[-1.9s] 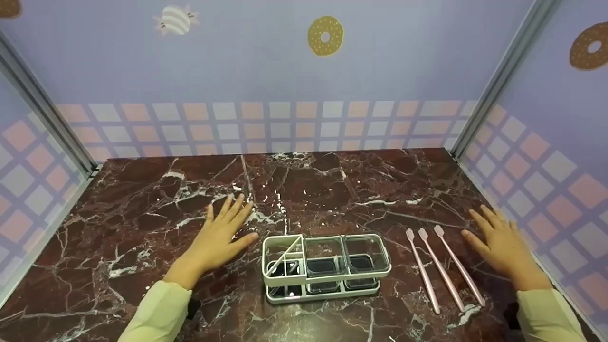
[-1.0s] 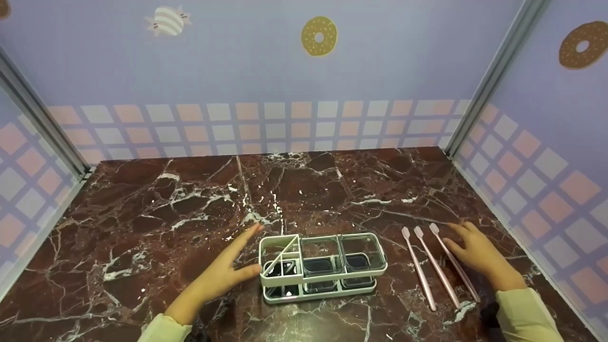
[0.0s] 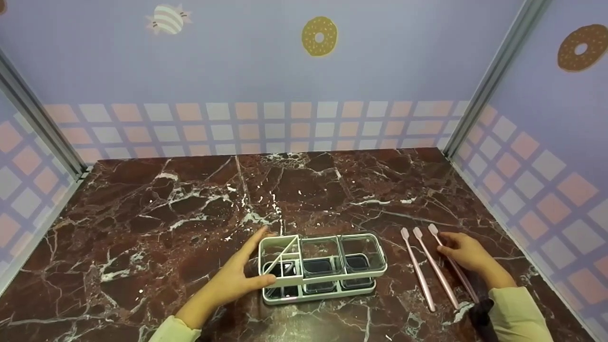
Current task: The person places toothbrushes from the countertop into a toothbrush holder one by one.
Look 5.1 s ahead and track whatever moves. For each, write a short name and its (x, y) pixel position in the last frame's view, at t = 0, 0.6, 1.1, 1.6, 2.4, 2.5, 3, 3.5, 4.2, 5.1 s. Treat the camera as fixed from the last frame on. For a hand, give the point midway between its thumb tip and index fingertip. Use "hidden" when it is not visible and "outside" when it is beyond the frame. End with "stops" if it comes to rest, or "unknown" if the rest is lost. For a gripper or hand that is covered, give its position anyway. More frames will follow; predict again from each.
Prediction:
pink toothbrush: (455, 264) (455, 264) (456, 263) (457, 229) (398, 191) (383, 193) (322, 208) (306, 225) (297, 248) (297, 253)
right hand: (434, 237) (435, 239) (436, 237) (446, 203) (394, 166) (381, 168) (324, 188) (305, 210) (295, 240) (294, 246)

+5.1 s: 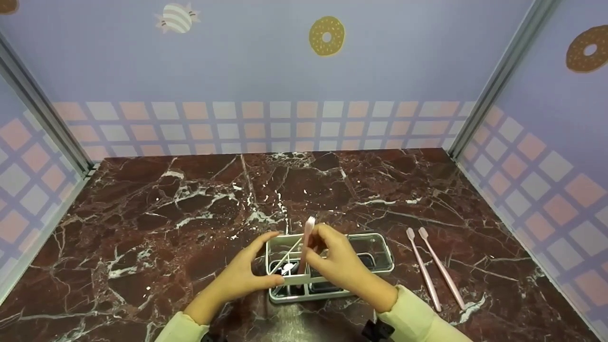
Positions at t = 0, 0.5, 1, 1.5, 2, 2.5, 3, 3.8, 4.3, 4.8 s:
pink toothbrush: (444, 270) (444, 270) (444, 270) (444, 270) (444, 270) (444, 270) (445, 270) (445, 269) (446, 269) (446, 252)
right hand: (302, 245) (312, 235) (382, 206) (426, 207) (433, 225) (426, 242) (427, 245) (426, 246) (425, 248) (429, 230)

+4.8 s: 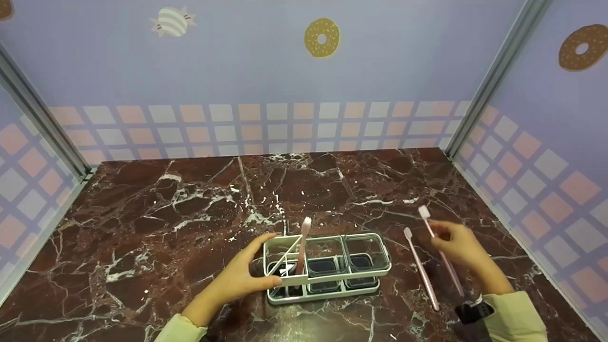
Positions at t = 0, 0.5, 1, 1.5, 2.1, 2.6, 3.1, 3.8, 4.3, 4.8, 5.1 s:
pink toothbrush: (442, 251) (417, 232) (365, 215) (321, 230) (297, 256) (290, 268) (290, 268) (291, 275) stops
right hand: (426, 229) (404, 204) (359, 202) (316, 222) (291, 249) (285, 261) (286, 262) (286, 269) (290, 266) (361, 227) (402, 219)

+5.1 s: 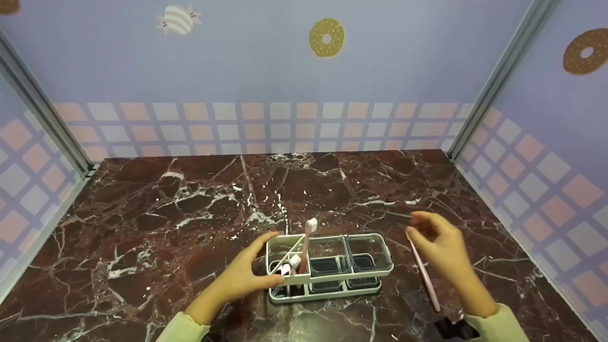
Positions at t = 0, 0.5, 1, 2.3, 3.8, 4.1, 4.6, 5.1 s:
pink toothbrush: (425, 271) (425, 271) (425, 270) (422, 264) (340, 228) (327, 234) (317, 240) (312, 251)
right hand: (404, 220) (426, 223) (413, 242) (410, 238) (343, 214) (327, 221) (316, 230) (308, 242)

